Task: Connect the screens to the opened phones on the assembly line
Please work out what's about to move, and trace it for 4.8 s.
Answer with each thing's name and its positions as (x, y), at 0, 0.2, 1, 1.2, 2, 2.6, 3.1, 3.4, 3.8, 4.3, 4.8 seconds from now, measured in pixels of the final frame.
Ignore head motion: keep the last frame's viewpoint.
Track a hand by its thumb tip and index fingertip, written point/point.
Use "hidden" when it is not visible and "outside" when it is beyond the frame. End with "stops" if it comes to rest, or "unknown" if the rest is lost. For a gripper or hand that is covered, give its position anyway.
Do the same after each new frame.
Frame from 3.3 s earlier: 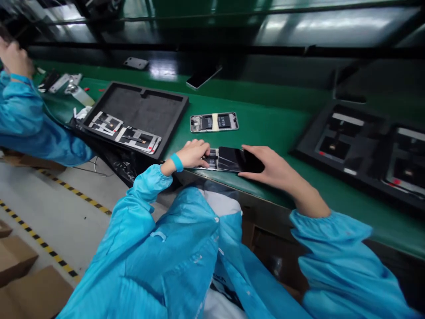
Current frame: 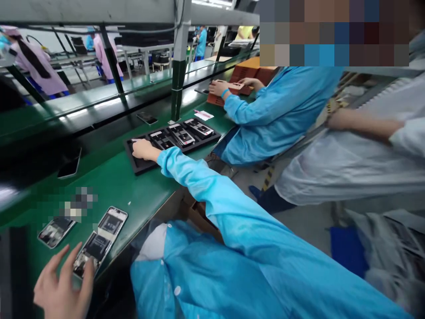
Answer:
black phone screen with flex cable: (143, 152) (153, 143) (87, 268) (109, 224) (117, 213) (125, 205) (124, 205) (124, 205) (124, 204) (121, 208) (127, 204)
opened phone body with taped battery: (100, 242) (100, 242) (100, 242) (100, 242) (100, 242) (107, 240) (108, 239) (109, 237) (111, 236) (109, 238) (116, 226)
right hand: (131, 155)/(134, 150) (137, 146)/(141, 140) (88, 242)/(84, 251) (104, 212)/(100, 217) (92, 245)/(89, 245) (101, 243)/(98, 246) (98, 245)/(96, 247) (99, 246)/(97, 247) (100, 246)/(98, 247) (101, 240)/(91, 236) (135, 210)/(119, 196)

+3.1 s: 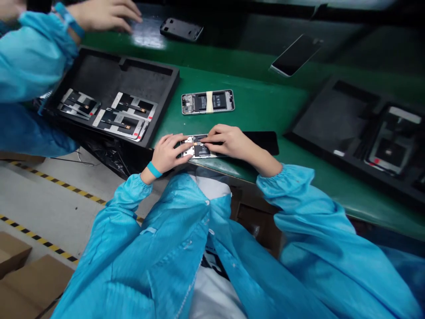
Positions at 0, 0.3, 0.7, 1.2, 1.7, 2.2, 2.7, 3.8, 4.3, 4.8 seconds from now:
opened phone body with taped battery: (205, 146) (206, 147) (208, 147) (207, 147) (219, 146) (206, 144) (207, 141) (210, 142) (208, 144) (213, 145)
left hand: (190, 154)/(191, 144) (189, 154)/(193, 146) (189, 157)/(193, 146) (189, 154)/(194, 143) (199, 157)/(211, 134) (220, 161)/(238, 123) (216, 155)/(234, 123) (221, 160)/(233, 124) (202, 162)/(211, 125) (202, 156)/(213, 127)
right hand: (204, 144)/(197, 142) (204, 146)/(197, 143) (204, 147)/(198, 144) (213, 146)/(206, 132) (252, 158)/(247, 128) (247, 162)/(249, 128) (288, 154)/(293, 122) (284, 147)/(277, 128) (263, 147)/(268, 124) (265, 148)/(265, 126)

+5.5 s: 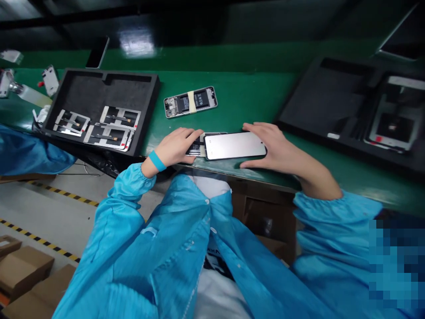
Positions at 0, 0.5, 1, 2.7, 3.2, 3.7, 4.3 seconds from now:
black phone screen with flex cable: (236, 145) (231, 144) (231, 144) (118, 111) (122, 113) stops
black phone screen with flex cable: (397, 113) (397, 113) (397, 113) hidden hidden (288, 127) (214, 156)
left hand: (192, 156)/(203, 132) (191, 157)/(201, 131) (193, 158)/(201, 132) (111, 105)/(105, 105) (161, 125)/(158, 105) (205, 131)/(220, 129) (222, 150)/(226, 147)
right hand: (240, 167)/(239, 126) (234, 159)/(229, 127) (231, 158)/(230, 125) unknown

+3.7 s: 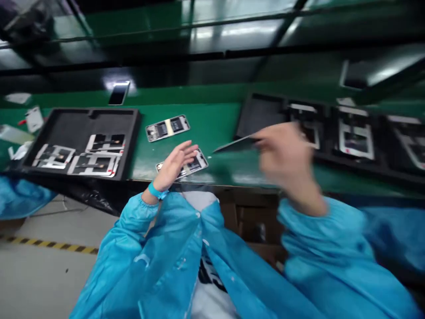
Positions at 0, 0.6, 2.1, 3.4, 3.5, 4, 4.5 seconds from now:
black phone screen with flex cable: (239, 143) (193, 171) (217, 157) (219, 157) (219, 157) (217, 157) (215, 157)
left hand: (181, 151)/(194, 148) (197, 164)/(201, 162) (176, 184)/(170, 164) (171, 186)/(170, 170) (171, 185)/(171, 170) (170, 185)/(171, 165) (180, 179)/(184, 156)
right hand: (248, 154)/(229, 154) (200, 165)/(190, 163) (179, 169)/(171, 168) (178, 172)/(171, 171) (178, 172)/(171, 170) (190, 171)/(181, 154) (214, 169)/(205, 146)

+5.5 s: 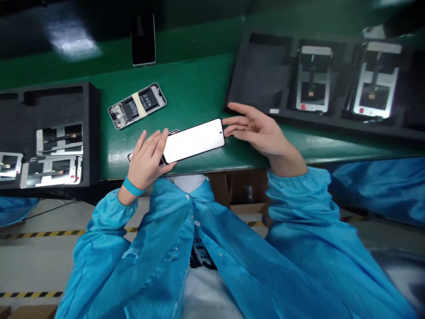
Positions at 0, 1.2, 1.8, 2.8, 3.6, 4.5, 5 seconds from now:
black phone screen with flex cable: (193, 141) (189, 141) (190, 142) (177, 133) (67, 134) (59, 140) (59, 145)
black phone screen with flex cable: (313, 79) (313, 79) (313, 79) hidden hidden (371, 51) (148, 233)
opened phone body with taped battery: (157, 149) (161, 153) (161, 154) (164, 157) stops
left hand: (174, 160)/(169, 128) (163, 166)/(156, 134) (159, 168)/(152, 141) (159, 164)/(150, 159) (50, 136)/(39, 139) (73, 137)/(74, 130) (158, 166)/(181, 157)
right hand: (230, 134)/(223, 105) (223, 135)/(227, 102) (211, 150)/(211, 116) (183, 148)/(175, 130) (278, 67)/(297, 44) (357, 49)/(352, 74) (186, 175)/(179, 179)

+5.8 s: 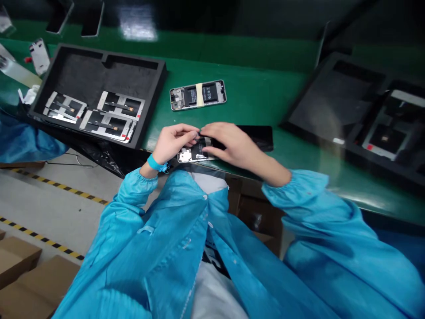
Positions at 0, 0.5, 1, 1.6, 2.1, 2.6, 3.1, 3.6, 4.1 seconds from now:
opened phone body with taped battery: (205, 150) (203, 149) (203, 149) (203, 148) (212, 147) (217, 146) (215, 147) (206, 148) (206, 148)
left hand: (202, 132)/(198, 132) (189, 156)/(189, 139) (187, 157)/(189, 145) (185, 156)/(193, 149) (203, 164)/(206, 132) (209, 167)/(217, 128) (210, 163)/(220, 125) (184, 166)/(191, 147) (188, 168)/(195, 143)
right hand: (204, 148)/(199, 135) (202, 148)/(197, 146) (203, 146)/(199, 147) (202, 147)/(199, 145) (245, 158)/(242, 126) (245, 160)/(245, 123) (243, 162)/(244, 122) (244, 160)/(242, 128) (243, 160)/(240, 129)

